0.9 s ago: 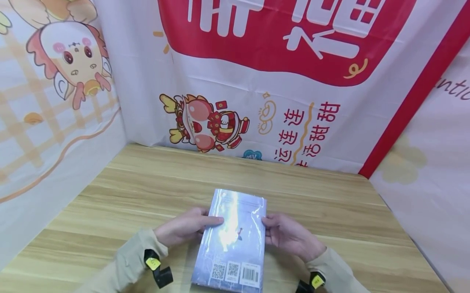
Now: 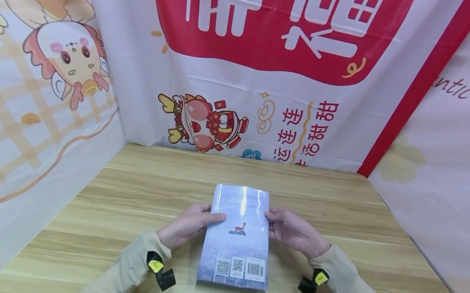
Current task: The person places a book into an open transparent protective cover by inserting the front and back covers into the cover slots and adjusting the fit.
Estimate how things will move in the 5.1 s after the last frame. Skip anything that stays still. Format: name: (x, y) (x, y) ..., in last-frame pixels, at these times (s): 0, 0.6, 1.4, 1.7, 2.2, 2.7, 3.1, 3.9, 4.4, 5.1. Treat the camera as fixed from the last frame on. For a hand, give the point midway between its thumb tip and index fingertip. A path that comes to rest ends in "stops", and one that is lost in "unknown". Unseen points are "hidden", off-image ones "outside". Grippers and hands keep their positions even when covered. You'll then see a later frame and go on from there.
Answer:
blue deer book in clear cover: (236, 234) (237, 231) (238, 228) (237, 227) (237, 228) (238, 228) (242, 224) (247, 208) (245, 207) (240, 203)
left hand: (222, 214) (221, 210) (221, 208) (220, 208) (221, 207) (221, 205) (218, 200) (228, 211) (238, 221) (240, 231)
right hand: (258, 212) (258, 208) (259, 206) (258, 208) (257, 209) (258, 209) (262, 205) (266, 198) (263, 200) (259, 203)

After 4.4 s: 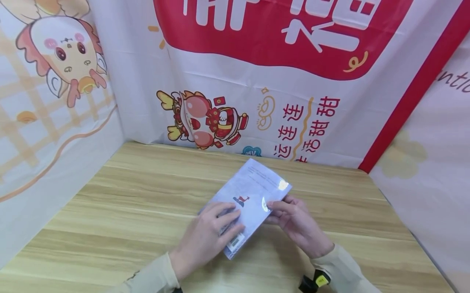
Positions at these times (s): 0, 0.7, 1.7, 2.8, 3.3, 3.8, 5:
blue deer book in clear cover: (245, 204) (240, 201) (244, 195) (249, 192) (249, 189) (255, 193) (254, 184)
left hand: (238, 219) (241, 229) (238, 211) (239, 203) (234, 199) (235, 195) (230, 185)
right hand: (264, 197) (260, 201) (264, 198) (268, 194) (261, 198) (259, 206) (260, 197)

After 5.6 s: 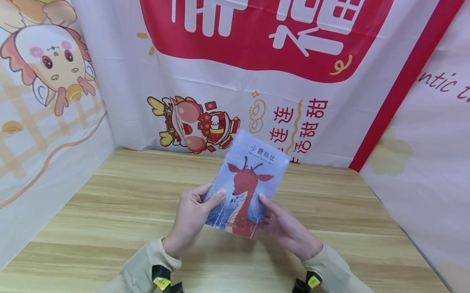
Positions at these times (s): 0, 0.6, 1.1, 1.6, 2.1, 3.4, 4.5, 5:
blue deer book in clear cover: (247, 186) (246, 185) (246, 185) (246, 187) (246, 189) (245, 196) (242, 202) (240, 203)
left hand: (222, 188) (221, 187) (220, 186) (224, 192) (225, 194) (221, 198) (217, 203) (217, 203)
right hand: (254, 194) (259, 192) (260, 193) (263, 192) (263, 192) (262, 198) (261, 205) (260, 206)

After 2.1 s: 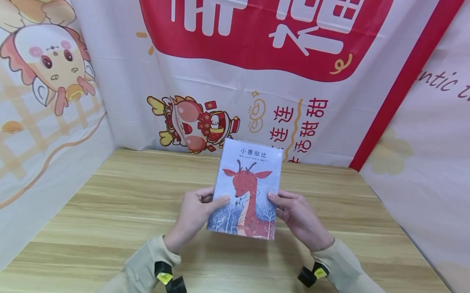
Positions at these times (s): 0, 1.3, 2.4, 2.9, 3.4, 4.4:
blue deer book in clear cover: (246, 189) (245, 196) (242, 202) (240, 203) (240, 204) (241, 210)
left hand: (225, 194) (221, 198) (217, 203) (217, 203) (216, 203) (216, 212)
right hand: (263, 192) (262, 198) (261, 205) (260, 206) (260, 207) (260, 211)

